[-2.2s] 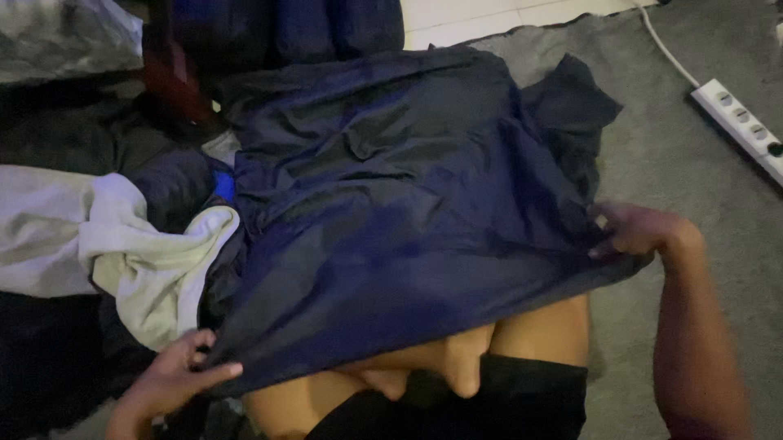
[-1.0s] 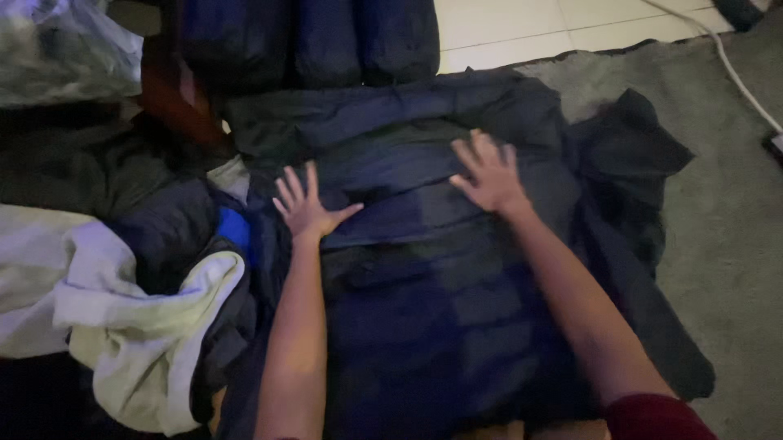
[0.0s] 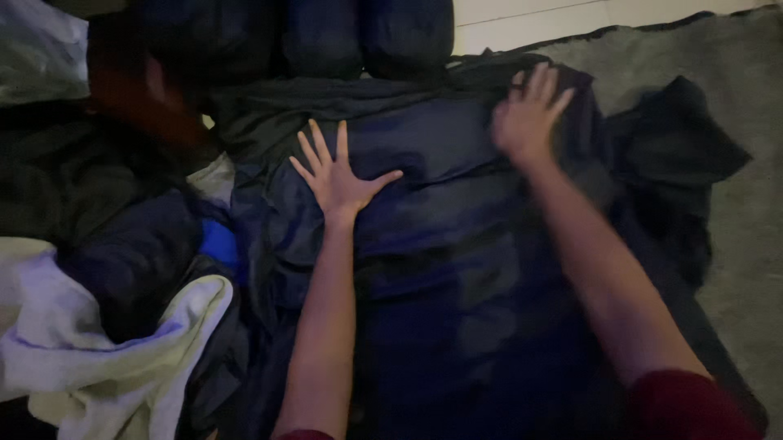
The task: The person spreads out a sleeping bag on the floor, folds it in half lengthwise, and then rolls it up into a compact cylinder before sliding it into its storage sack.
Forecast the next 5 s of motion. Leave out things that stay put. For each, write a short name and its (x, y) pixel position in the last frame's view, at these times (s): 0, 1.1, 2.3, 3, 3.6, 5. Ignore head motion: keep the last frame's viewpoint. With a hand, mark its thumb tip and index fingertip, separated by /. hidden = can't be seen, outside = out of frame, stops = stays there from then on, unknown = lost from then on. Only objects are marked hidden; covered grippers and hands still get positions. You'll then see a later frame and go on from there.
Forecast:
dark navy sleeping bag: (440, 257) (434, 269) (421, 272) (428, 275) (430, 277) (437, 266)
left hand: (410, 175)/(343, 116) (381, 258)/(325, 190) (326, 254)/(282, 223) (349, 321)/(312, 282) (373, 245)/(338, 205) (419, 232)/(362, 168)
right hand: (489, 112)/(508, 74) (502, 216)/(531, 153) (527, 221)/(554, 171) (540, 293)/(557, 231) (494, 232)/(506, 186) (447, 137)/(478, 87)

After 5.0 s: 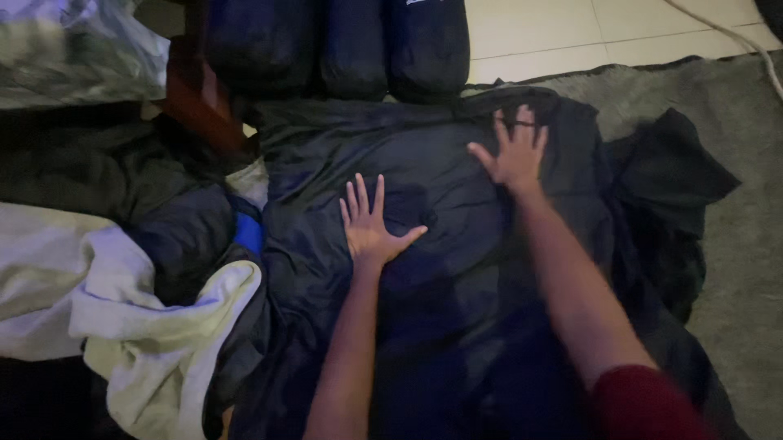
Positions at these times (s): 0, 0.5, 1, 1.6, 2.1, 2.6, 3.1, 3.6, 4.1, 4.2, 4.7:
left hand: (431, 236)/(382, 175) (429, 241)/(379, 177) (393, 213)/(359, 175) (394, 207)/(357, 159) (400, 217)/(354, 163) (401, 217)/(354, 162) (460, 171)/(421, 118) (405, 162)/(390, 138) (378, 220)/(339, 164) stops
right hand: (460, 151)/(490, 109) (446, 185)/(448, 141) (472, 210)/(474, 168) (455, 196)/(466, 142) (446, 225)/(462, 160) (446, 201)/(476, 147) (451, 255)/(476, 197) (483, 197)/(493, 172) (496, 179)/(520, 116) (488, 179)/(514, 120) (517, 180)/(540, 140)

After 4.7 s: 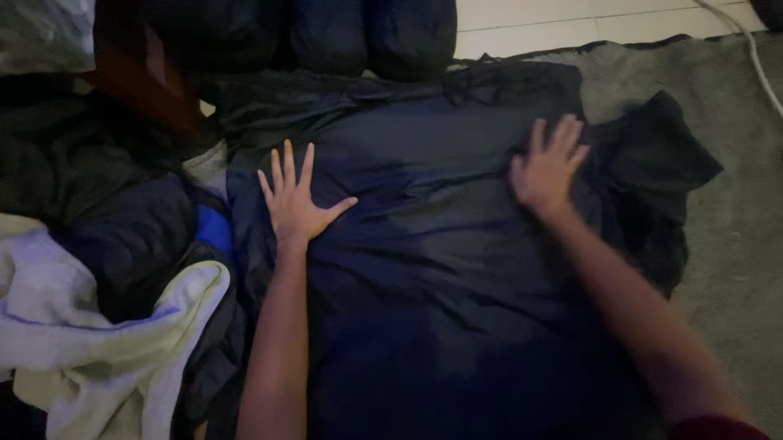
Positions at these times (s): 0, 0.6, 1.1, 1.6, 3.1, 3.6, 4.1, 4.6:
left hand: (360, 207)/(313, 146) (357, 209)/(311, 148) (358, 205)/(312, 145) (351, 234)/(335, 204) (351, 241)/(316, 203) (330, 219)/(291, 187) (316, 215)/(293, 188) (357, 230)/(336, 194)
right hand: (504, 166)/(529, 123) (486, 119)/(504, 81) (432, 210)/(435, 162) (518, 239)/(528, 209) (500, 190)/(516, 155) (494, 194)/(502, 153) (497, 188)/(506, 147) (443, 238)/(443, 188)

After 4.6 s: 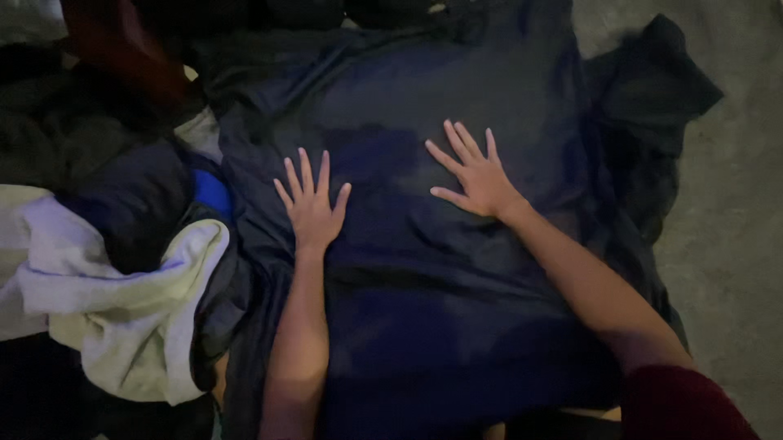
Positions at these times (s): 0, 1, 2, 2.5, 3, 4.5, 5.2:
dark navy sleeping bag: (422, 214) (419, 223) (427, 258) (428, 248) (425, 251) (426, 299) (420, 176)
left hand: (350, 190)/(327, 156) (343, 250)/(320, 209) (313, 389)/(301, 347) (355, 438)/(349, 357) (288, 417)/(260, 381) outside (209, 122)/(208, 103)
right hand: (435, 192)/(432, 142) (496, 210)/(496, 164) (533, 326)/(531, 284) (541, 395)/(522, 325) (604, 395)/(560, 327) (748, 371)/(722, 360) (592, 36)/(592, 32)

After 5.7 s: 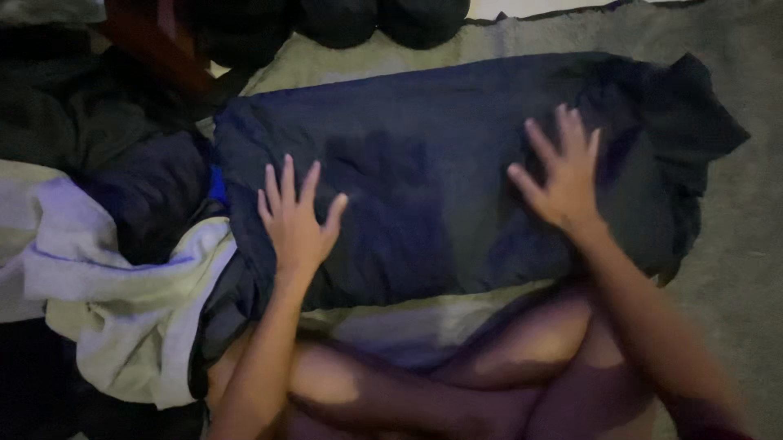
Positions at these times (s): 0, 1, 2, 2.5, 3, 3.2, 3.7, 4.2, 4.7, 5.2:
left hand: (339, 201)/(316, 168) (384, 210)/(349, 158) (389, 205)/(351, 150) (338, 235)/(312, 194) (334, 235)/(305, 197) (371, 242)/(338, 201) (376, 239)/(337, 193) stops
right hand: (515, 170)/(534, 128) (472, 173)/(479, 126) (470, 197)/(479, 147) (508, 165)/(530, 121) (515, 180)/(543, 144) (523, 216)/(566, 213) (558, 217)/(618, 198) (581, 242)/(623, 224) (564, 214)/(596, 204) (594, 209)/(608, 195)

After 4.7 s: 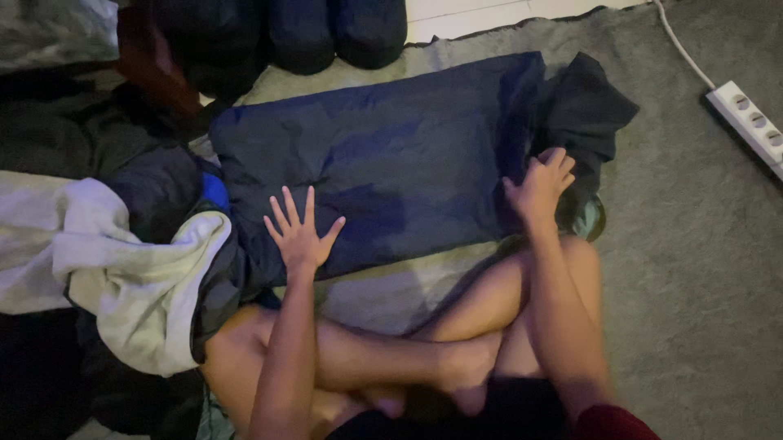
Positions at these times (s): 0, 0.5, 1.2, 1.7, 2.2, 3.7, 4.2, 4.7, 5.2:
dark navy sleeping bag: (385, 169) (384, 171) (309, 179) (298, 180) (295, 183) (344, 159) (368, 175) (345, 186) (371, 144)
left hand: (350, 224)/(311, 188) (349, 224)/(310, 187) (272, 188)/(261, 197) (265, 223)/(230, 204) (297, 197)/(274, 169) (287, 201)/(271, 176) (284, 196)/(248, 212) (317, 214)/(251, 226) (358, 193)/(304, 155)
right hand: (505, 189)/(529, 176) (526, 180)/(536, 167) (253, 258)/(249, 237) (336, 197)/(346, 148) (327, 205)/(330, 163) (385, 131)/(414, 136) (357, 220)/(354, 260) (380, 151)/(418, 122) (423, 161)/(448, 160)

